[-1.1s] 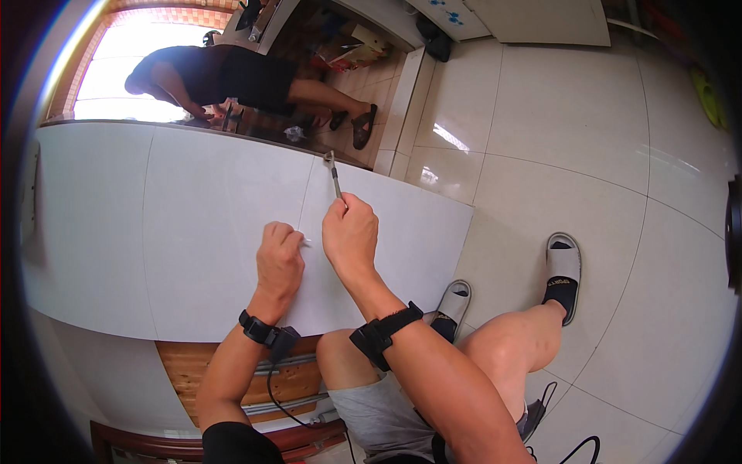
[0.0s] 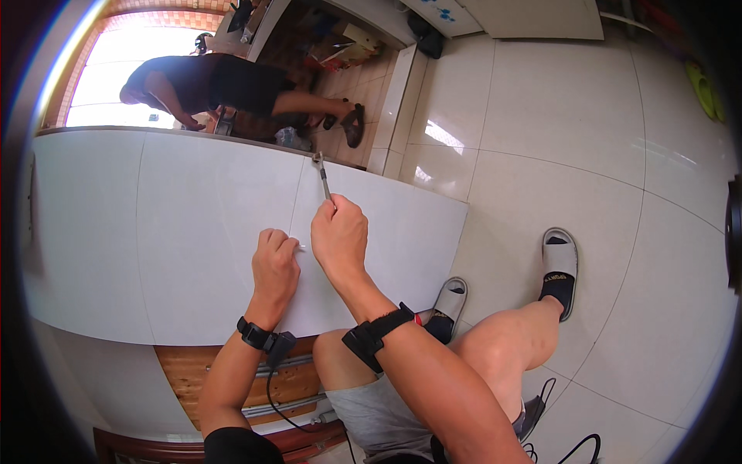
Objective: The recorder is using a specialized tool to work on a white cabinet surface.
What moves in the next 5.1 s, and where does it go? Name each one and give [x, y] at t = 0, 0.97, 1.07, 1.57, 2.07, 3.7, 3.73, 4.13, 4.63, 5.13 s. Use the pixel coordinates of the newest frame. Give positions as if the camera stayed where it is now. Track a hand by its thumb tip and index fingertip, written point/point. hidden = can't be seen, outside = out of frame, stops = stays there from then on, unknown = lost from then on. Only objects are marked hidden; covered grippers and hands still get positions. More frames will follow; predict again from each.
small metal ratchet wrench: [325, 181] [322, 180] [323, 180] [323, 180] [324, 179] [280, 246] [286, 237] [284, 263] [298, 253] [333, 216]
small crumpled white tissue: [300, 247] [291, 255] [292, 256] [292, 270] [290, 291] [254, 281] [259, 284] [256, 307] [254, 270] [295, 188]
left hand: [289, 248]/[294, 245] [279, 254]/[285, 251] [279, 256]/[285, 253] [281, 272]/[286, 269] [282, 299]/[286, 294] [250, 291]/[249, 284] [253, 294]/[253, 288] [251, 314]/[250, 308] [247, 277]/[246, 270] [285, 194]/[290, 188]
right hand: [329, 204]/[327, 218] [326, 205]/[324, 218] [326, 204]/[324, 217] [328, 204]/[324, 216] [330, 204]/[327, 215] [307, 288]/[297, 253] [310, 285]/[303, 250] [309, 313]/[302, 277] [321, 297]/[312, 266] [336, 242]/[339, 223]

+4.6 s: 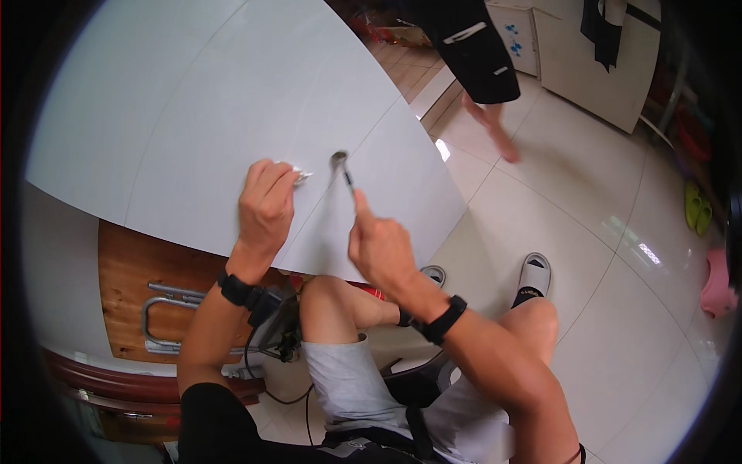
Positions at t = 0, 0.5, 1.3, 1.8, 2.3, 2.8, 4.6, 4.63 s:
small metal ratchet wrench: [349, 180] [401, 159] [395, 157] [406, 135] [370, 159] [395, 161] [336, 233] [341, 228]
small crumpled white tissue: [300, 176] [381, 117] [368, 248] [395, 272] [398, 271] [400, 269] [411, 273] [416, 270]
left hand: [284, 182]/[294, 172] [367, 117]/[375, 114] [360, 246]/[366, 245] [383, 269]/[388, 268] [382, 267]/[390, 265] [391, 269]/[395, 264] [402, 266]/[403, 259] [405, 266]/[405, 258]
right hand: [356, 233]/[357, 198] [398, 184]/[399, 169] [401, 176]/[399, 161] [400, 165]/[397, 154] [383, 182]/[379, 170] [393, 188]/[392, 191] [360, 246]/[358, 249] [365, 244]/[361, 246]

